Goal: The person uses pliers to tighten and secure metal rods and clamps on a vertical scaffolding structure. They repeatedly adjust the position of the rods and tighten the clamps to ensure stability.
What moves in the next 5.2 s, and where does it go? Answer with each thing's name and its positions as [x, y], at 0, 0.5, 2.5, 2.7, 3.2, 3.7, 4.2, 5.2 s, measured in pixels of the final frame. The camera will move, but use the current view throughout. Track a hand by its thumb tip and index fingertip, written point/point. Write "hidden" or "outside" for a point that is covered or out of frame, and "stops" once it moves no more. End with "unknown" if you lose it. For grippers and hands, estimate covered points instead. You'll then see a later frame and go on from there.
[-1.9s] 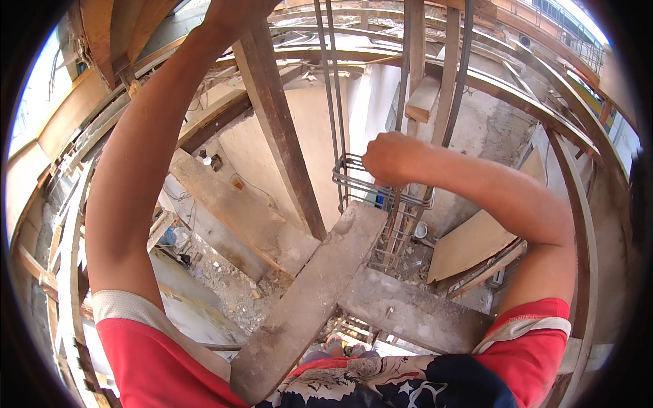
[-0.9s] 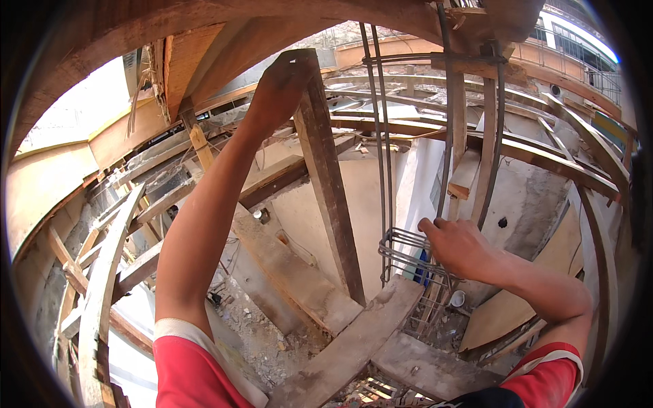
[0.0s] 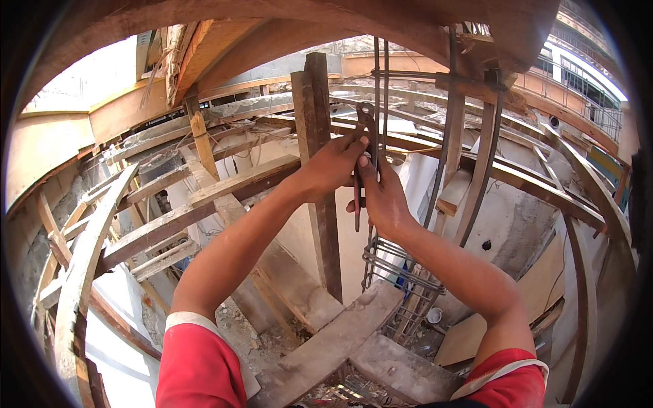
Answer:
pliers with red and green handles: [364, 153] [337, 138] [352, 125] [347, 125] [361, 124] [361, 137] [354, 132] [359, 128]
left hand: [368, 138]/[371, 148] [351, 92]/[354, 85] [369, 93]/[358, 108] [365, 102]/[349, 102] [374, 104]/[354, 103] [376, 104]/[366, 107] [375, 111]/[354, 116] [388, 111]/[361, 131]
right hand: [364, 160]/[356, 164] [348, 142]/[342, 146] [340, 113]/[326, 129] [337, 119]/[326, 121] [308, 147]/[315, 146] [319, 148]/[325, 154] [331, 143]/[323, 151] [335, 146]/[327, 144]

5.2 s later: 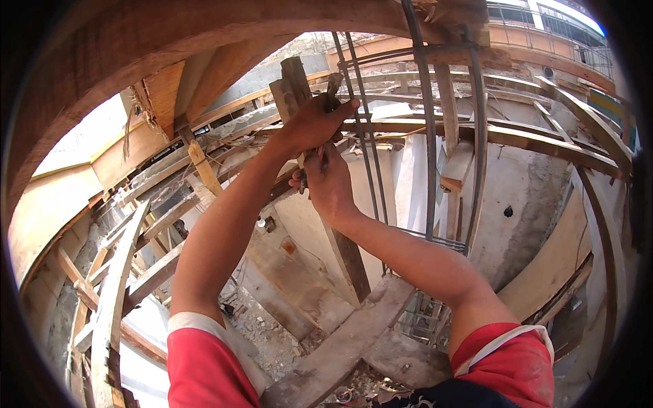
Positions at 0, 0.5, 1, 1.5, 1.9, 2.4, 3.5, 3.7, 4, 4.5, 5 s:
pliers with red and green handles: [320, 128] [321, 120] [307, 128] [310, 112] [303, 115] [306, 114] [311, 102] [305, 114] [305, 110] [316, 99] [315, 97]
left hand: [357, 100]/[337, 126] [358, 95]/[345, 113] [334, 103]/[325, 111] [340, 95]/[321, 112] [325, 103]/[309, 113] [336, 111]/[323, 122] [334, 110]/[313, 111] [338, 111]/[323, 113] [327, 109]/[321, 111] [328, 109]/[312, 107] [320, 109]/[307, 112]
right hand: [313, 147]/[306, 148] [317, 133]/[304, 135] [296, 144]/[287, 146] [266, 133]/[265, 146] [248, 154]/[257, 159] [260, 143]/[261, 158] [252, 130]/[256, 136] [257, 130]/[258, 142] [263, 135]/[263, 148] [255, 138]/[260, 143] [263, 137]/[266, 147]

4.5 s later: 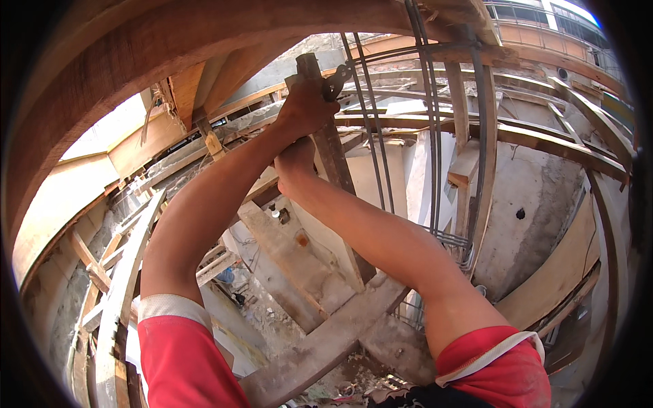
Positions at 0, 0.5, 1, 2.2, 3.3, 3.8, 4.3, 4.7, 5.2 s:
pliers with red and green handles: [326, 94] [327, 91] [329, 93] [333, 89] [326, 91] [328, 123] [326, 119] [329, 120] [373, 122]
left hand: [338, 104]/[323, 101] [332, 103]/[319, 106] [333, 102]/[320, 105] [336, 103]/[329, 73] [334, 97]/[326, 86] [355, 100]/[350, 99] [342, 85]/[342, 87] [332, 93]/[336, 78] [312, 107]/[319, 110]
right hand: [269, 130]/[273, 135] [276, 128]/[279, 138] [261, 135]/[268, 139] [287, 156]/[281, 150] [295, 149]/[293, 140] [306, 137]/[304, 140] [317, 141]/[309, 145] [319, 136]/[317, 132] [366, 142]/[360, 126]

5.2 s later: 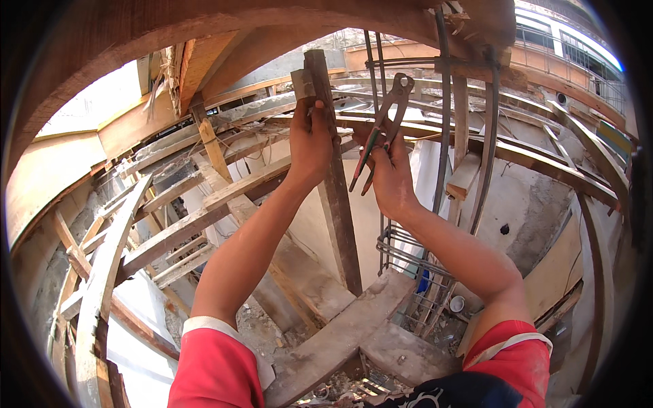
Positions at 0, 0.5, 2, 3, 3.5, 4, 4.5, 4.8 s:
pliers with red and green handles: [385, 128] [394, 179] [424, 271] [424, 271] [424, 271] [424, 271] hidden hidden
thin piece of tie wire: hidden hidden [373, 144] [350, 158] [367, 116] [378, 83] [381, 63] [377, 66]
left hand: [320, 105]/[326, 109] [320, 138]/[322, 142] [366, 133]/[374, 138] [331, 120]/[334, 122] [369, 109]/[378, 114] [369, 86]/[379, 84] [371, 69]/[371, 54] [364, 68]/[368, 63]
right hand: [372, 146]/[367, 130] [400, 168]/[385, 165] [382, 161]/[383, 160] [391, 195]/[390, 186] [376, 124]/[380, 120] [391, 87]/[394, 81] [392, 74]/[393, 74] [393, 75]/[396, 74]

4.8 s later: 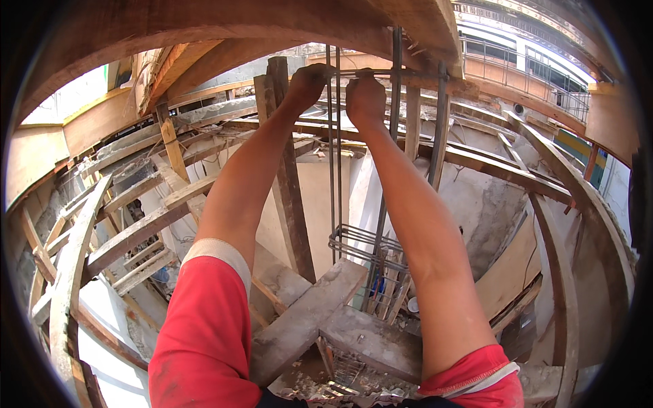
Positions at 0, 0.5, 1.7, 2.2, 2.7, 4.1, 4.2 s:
left hand: [327, 76]/[332, 72] [327, 79]/[331, 83] [319, 79]/[333, 78] [327, 80]/[336, 77] stops
right hand: [353, 84]/[357, 83] [348, 83]/[353, 83] [347, 90]/[343, 81] [344, 78]/[347, 82] [349, 75]/[347, 80] [335, 115]/[346, 111] [345, 154]/[358, 149]

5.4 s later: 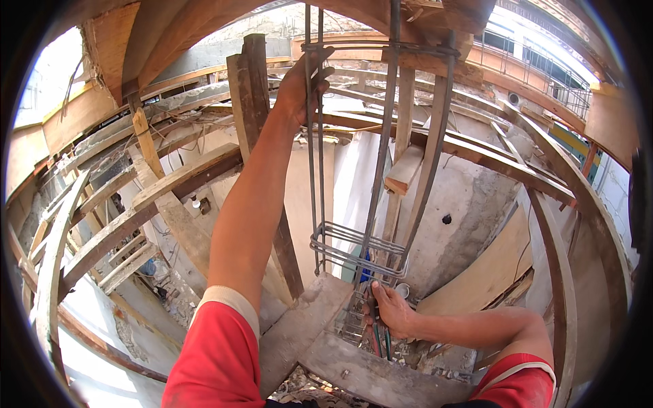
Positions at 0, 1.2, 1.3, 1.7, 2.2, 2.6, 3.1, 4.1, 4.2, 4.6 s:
pliers with red and green handles: [377, 316] [353, 113] [348, 112] [341, 105] [343, 98] [333, 76] [345, 97] [358, 66] [355, 64] [362, 81]
left hand: [313, 53]/[322, 51] [315, 54]/[329, 52] [315, 55]/[331, 55] [312, 54]/[331, 55] [314, 54]/[332, 57] [299, 61]/[308, 62] [301, 59]/[312, 61] [308, 56]/[314, 61] stops
right hand: [374, 283]/[366, 301] [348, 126]/[346, 118] [344, 116]/[343, 108] [338, 109]/[336, 101] [347, 100]/[341, 105] [341, 119]/[353, 96] [341, 101]/[344, 124] [388, 93]/[392, 74] [384, 86]/[387, 75] [369, 101]/[390, 117]

